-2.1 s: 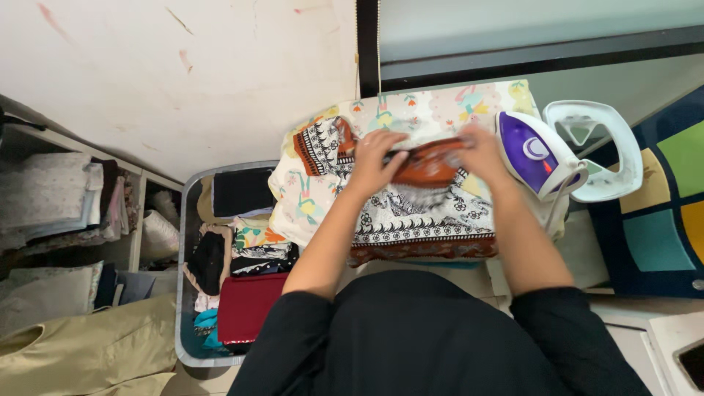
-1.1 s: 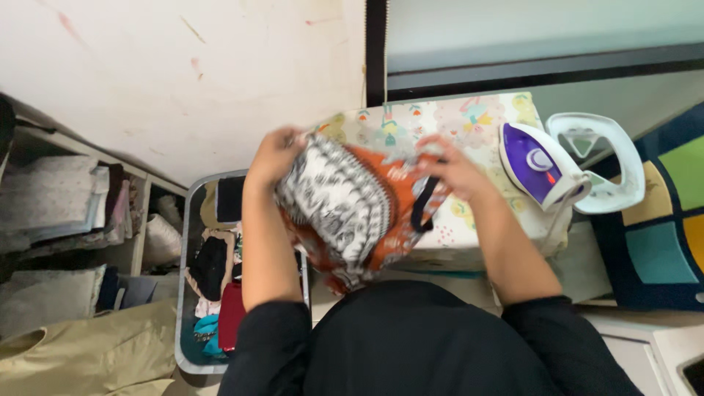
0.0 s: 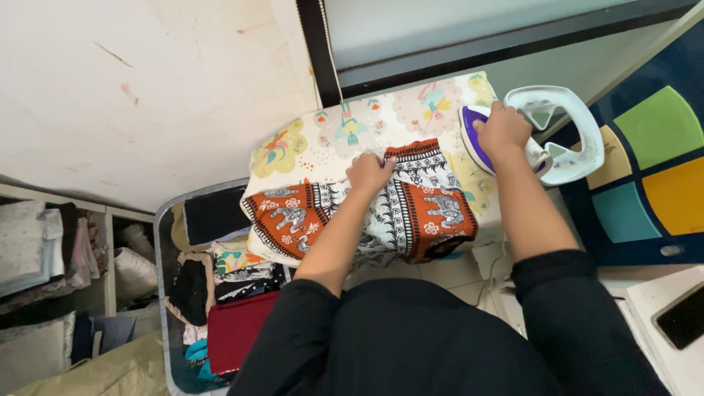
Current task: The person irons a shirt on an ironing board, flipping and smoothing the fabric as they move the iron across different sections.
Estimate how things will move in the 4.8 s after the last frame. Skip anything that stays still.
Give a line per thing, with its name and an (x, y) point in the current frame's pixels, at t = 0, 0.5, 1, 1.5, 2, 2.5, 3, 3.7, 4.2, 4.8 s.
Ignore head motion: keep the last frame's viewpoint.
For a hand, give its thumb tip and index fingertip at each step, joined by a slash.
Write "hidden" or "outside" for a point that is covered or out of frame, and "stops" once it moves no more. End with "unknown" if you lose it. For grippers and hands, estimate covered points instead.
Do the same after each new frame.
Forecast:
purple and white iron: (500, 141) (458, 180) (447, 153) (459, 160) (456, 177) (439, 166) (405, 157) (439, 161) (499, 148) (501, 117)
left hand: (396, 162)/(381, 170) (391, 155)/(378, 143) (385, 154)/(383, 145) (393, 155)/(386, 152) (399, 156)/(393, 150) (379, 144)/(377, 137) (372, 194)/(364, 194) (369, 193)/(360, 191) (369, 191)/(360, 191) (386, 182)/(380, 176)
right hand: (474, 123)/(497, 108) (433, 170)/(455, 164) (423, 144)/(450, 137) (435, 157)/(458, 145) (447, 191)/(453, 169) (422, 178)/(435, 158) (390, 174)/(398, 150) (430, 174)/(435, 152) (479, 150)/(501, 129) (496, 136)/(525, 130)

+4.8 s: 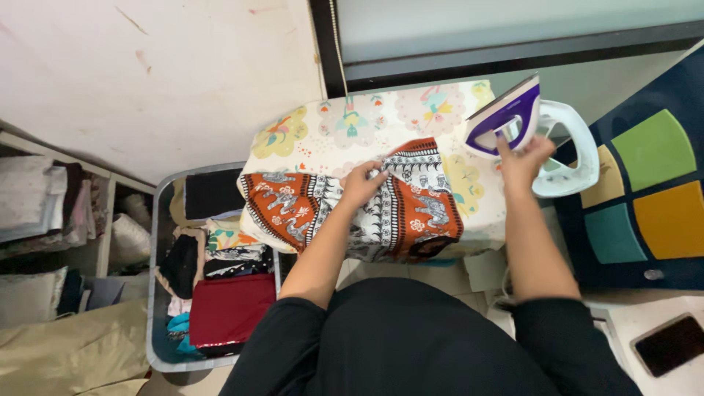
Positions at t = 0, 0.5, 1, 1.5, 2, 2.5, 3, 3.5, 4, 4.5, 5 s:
orange and white elephant-print shirt: (363, 210) (346, 202) (344, 187) (361, 160) (373, 130) (383, 94) (378, 180) (385, 186) (386, 191) (376, 143) (385, 112)
left hand: (387, 175)/(382, 169) (356, 112)/(350, 103) (394, 200)/(367, 174) (323, 114)/(330, 103) (264, 103)/(264, 89) (261, 98)/(259, 79) (308, 200)/(288, 192) (308, 206)/(293, 200) (304, 194)/(304, 199) (263, 49)/(270, 56) (273, 131)/(272, 128)
right hand: (501, 140)/(531, 138) (390, 208)/(390, 158) (419, 129)/(426, 84) (463, 128)/(459, 112) (476, 126)/(471, 107) (524, 135)/(524, 110) (461, 196)/(474, 178) (474, 205)/(485, 196) (464, 207)/(461, 205) (480, 41)/(489, 41) (499, 146)/(507, 136)

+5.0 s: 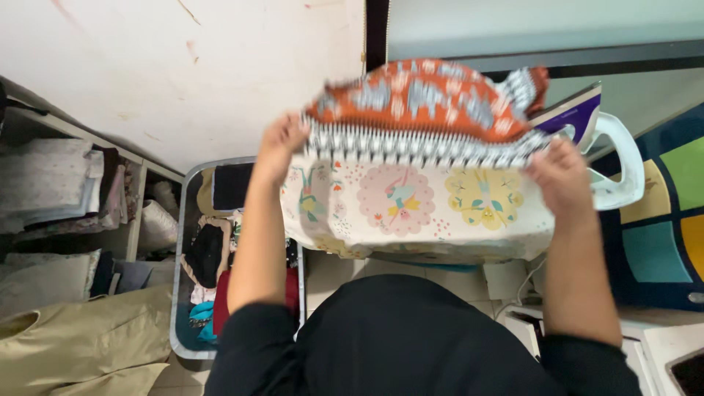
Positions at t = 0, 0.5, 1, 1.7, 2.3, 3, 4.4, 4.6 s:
orange and white elephant-print shirt: (420, 116) (404, 165) (403, 182) (404, 193) stops
purple and white iron: (572, 119) (572, 119) (572, 119) (572, 119) (572, 119) (572, 119) (456, 162) (419, 167)
left hand: (306, 129)/(305, 126) (337, 189)/(337, 179) (322, 194)/(310, 192) (323, 203)/(305, 198) (357, 125)/(349, 124) (359, 138)/(355, 118) (356, 171)/(345, 159) (365, 125)/(354, 116)
right hand: (536, 157)/(546, 147) (476, 196)/(485, 170) (495, 198)/(501, 198) (495, 214)/(513, 211) (456, 126)/(459, 122) (475, 183)/(490, 159) (432, 161)/(451, 152) (398, 171)/(406, 151)

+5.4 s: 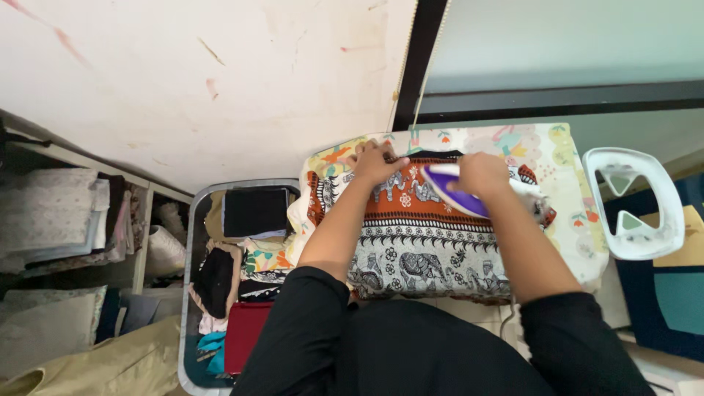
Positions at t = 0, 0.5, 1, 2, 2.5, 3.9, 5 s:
orange and white elephant-print shirt: (420, 228) (420, 228) (420, 228) (420, 228) (420, 228) (420, 228) (406, 236)
purple and white iron: (468, 190) (485, 196) (420, 180) (448, 240) (496, 204) (517, 271) (573, 212)
left hand: (404, 164)/(391, 158) (399, 161)/(388, 159) (349, 171)/(343, 163) (344, 166)/(339, 160) (416, 191)/(402, 167) (440, 185)/(428, 157) (378, 212)/(376, 205)
right hand: (451, 193)/(459, 174) (468, 201)/(478, 185) (401, 184)/(413, 165) (433, 242)/(444, 226) (480, 199)/(496, 186) (504, 265)/(513, 252) (553, 192)/(570, 174)

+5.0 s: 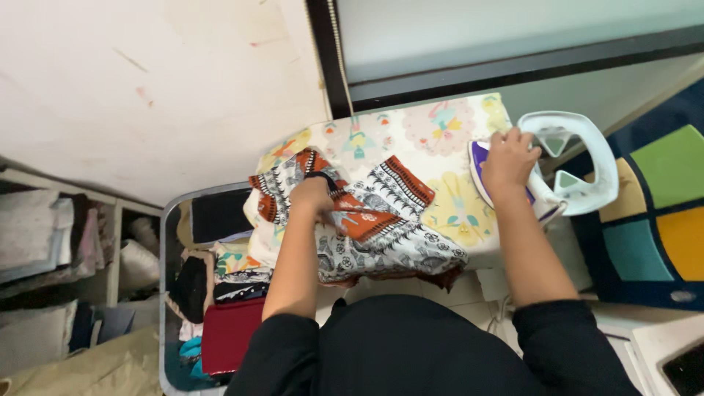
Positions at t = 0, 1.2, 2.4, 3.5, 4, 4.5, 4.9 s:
orange and white elephant-print shirt: (363, 223) (362, 222) (367, 224) (367, 224) (367, 224) (370, 223) (348, 220)
purple and white iron: (506, 178) (472, 186) (419, 197) (429, 185) (504, 169) (509, 173) (509, 173)
left hand: (326, 204)/(325, 197) (370, 181)/(355, 180) (352, 177)/(350, 177) (359, 185)/(349, 180) (359, 183)/(354, 178) (331, 181)/(326, 174) (297, 217)/(271, 219)
right hand: (487, 162)/(499, 142) (451, 171)/(477, 169) (403, 201)/(416, 188) (416, 188)/(426, 171) (483, 164)/(510, 141) (423, 168)/(429, 158) (375, 191)/(392, 182)

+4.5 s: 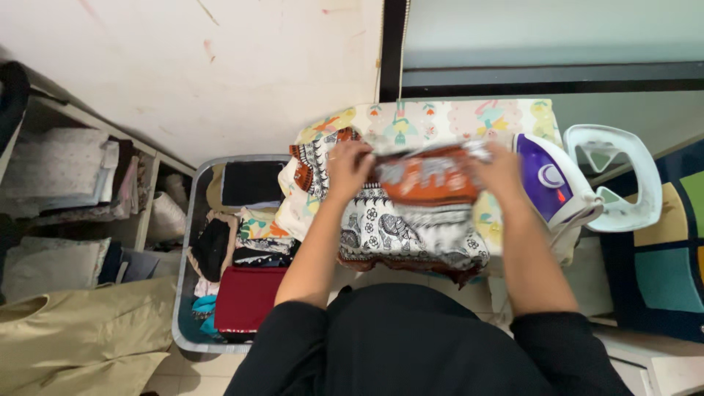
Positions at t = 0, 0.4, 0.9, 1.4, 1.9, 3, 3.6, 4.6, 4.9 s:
orange and white elephant-print shirt: (401, 206) (378, 201) (359, 222) (397, 191) (395, 209) (388, 210) stops
purple and white iron: (552, 184) (552, 184) (552, 184) (552, 184) (552, 184) (476, 184) (438, 155) (505, 182) (565, 144)
left hand: (372, 157)/(368, 150) (331, 189)/(305, 186) (293, 185)/(288, 183) (407, 133)/(405, 107) (421, 166)/(412, 154) (421, 146)/(404, 147) (394, 180)/(383, 167) stops
right hand: (466, 159)/(473, 150) (412, 175)/(430, 170) (381, 201)/(372, 193) (497, 182)/(496, 179) (488, 211)/(500, 210) (455, 174)/(483, 173) (409, 158)/(429, 140) (484, 181)/(508, 168) (559, 141)/(577, 144)

